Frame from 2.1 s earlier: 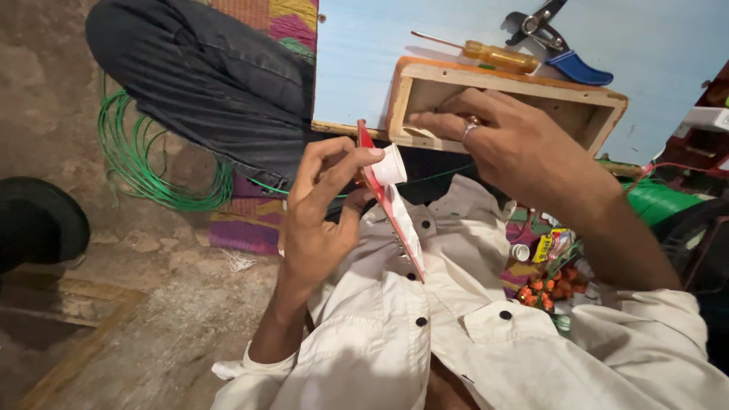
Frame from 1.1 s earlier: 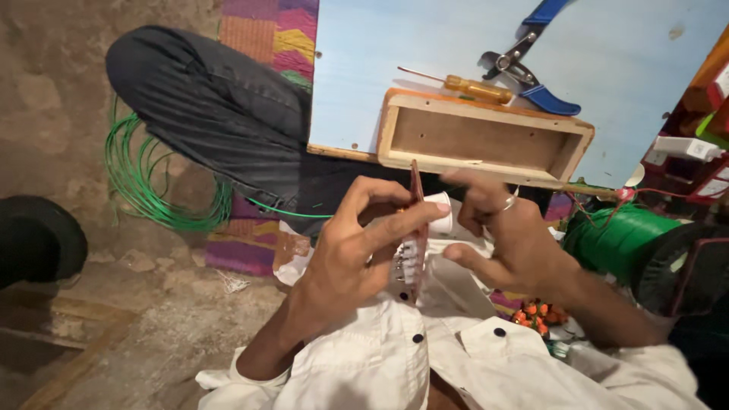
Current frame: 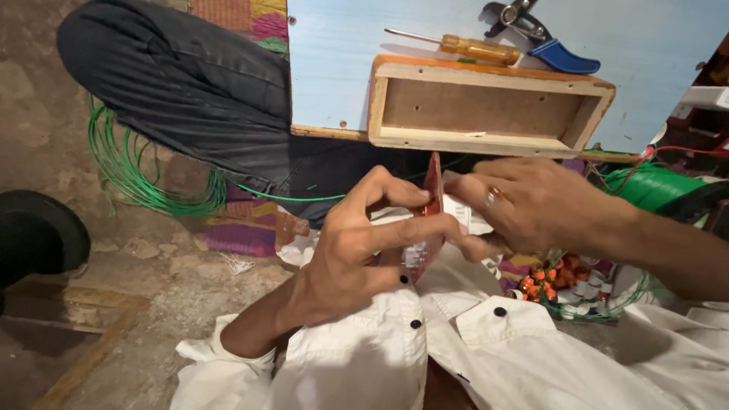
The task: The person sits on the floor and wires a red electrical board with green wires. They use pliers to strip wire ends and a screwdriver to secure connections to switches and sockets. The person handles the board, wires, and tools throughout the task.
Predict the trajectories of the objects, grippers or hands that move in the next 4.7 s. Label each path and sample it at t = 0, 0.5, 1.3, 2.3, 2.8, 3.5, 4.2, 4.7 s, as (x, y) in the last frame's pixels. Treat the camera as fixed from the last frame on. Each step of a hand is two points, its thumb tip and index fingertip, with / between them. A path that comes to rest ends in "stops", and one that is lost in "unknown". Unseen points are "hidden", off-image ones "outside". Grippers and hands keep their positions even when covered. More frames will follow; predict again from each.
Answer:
red electrical switch board: (429, 221) (426, 220) (387, 187) (416, 185) (427, 205) (427, 203) (470, 117) (478, 112)
long coiled green wire: (264, 195) (264, 195) (264, 195) (264, 195) (264, 195) (264, 195) (264, 195) (282, 196)
left hand: (411, 262)/(452, 224) (417, 252)/(453, 219) (358, 180)/(389, 155) (421, 218)/(424, 142) (435, 236)/(429, 152) (421, 244)/(430, 162) (410, 191)/(407, 186) (446, 195)/(464, 174)
right hand: (454, 244)/(446, 187) (446, 219)/(466, 238) (505, 267)/(485, 230) (454, 221)/(482, 199) (459, 223)/(479, 207) (476, 221)/(504, 161) (503, 176)/(527, 97) (524, 148)/(588, 39)

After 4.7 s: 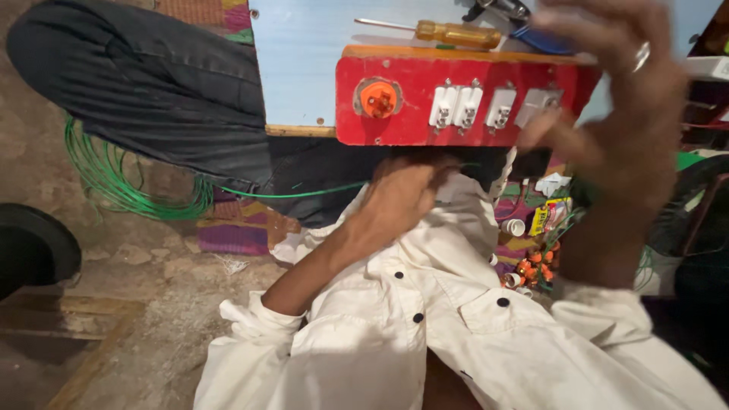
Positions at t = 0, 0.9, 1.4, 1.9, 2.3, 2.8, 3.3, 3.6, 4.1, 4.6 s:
blue-handled wire stripper pliers: (518, 18) (533, 208) (530, 208) hidden hidden hidden hidden hidden hidden hidden
yellow-handled screwdriver: (433, 32) (433, 32) (433, 32) (433, 32) (701, 99) (603, 180) (581, 185) (584, 175) (588, 171) (594, 177)
long coiled green wire: (268, 196) (315, 204) (304, 204) (288, 213) (297, 205) (321, 192) (311, 195) (311, 203) (307, 199) (320, 183)
left hand: (438, 185)/(454, 162) (493, 180)/(500, 161) (507, 221)/(476, 197) (496, 139)/(470, 130) (513, 147)/(491, 145) (531, 148)/(530, 123) (528, 177)/(511, 152) (483, 157)/(510, 126) (482, 150)/(508, 123) (510, 143)/(535, 111)
right hand: (512, 135)/(575, 15) (498, 218)/(514, 163) (497, 204)/(519, 185) unknown

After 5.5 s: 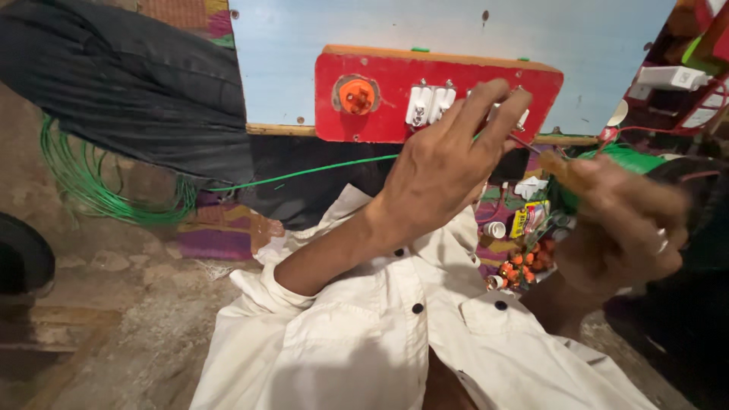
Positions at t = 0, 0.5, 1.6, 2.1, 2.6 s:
yellow-handled screwdriver: (558, 166) (568, 168) (557, 170) (486, 4) (408, 40)
long coiled green wire: (294, 174) (296, 170) (297, 174) (294, 177) (288, 191)
left hand: (493, 146)/(518, 95) (509, 148)/(510, 115) (480, 148)/(511, 116) (511, 138)/(507, 108) (489, 153)/(482, 117)
right hand: (576, 194)/(592, 193) (611, 191)/(634, 181) (578, 210)/(633, 195) (542, 35)/outside outside

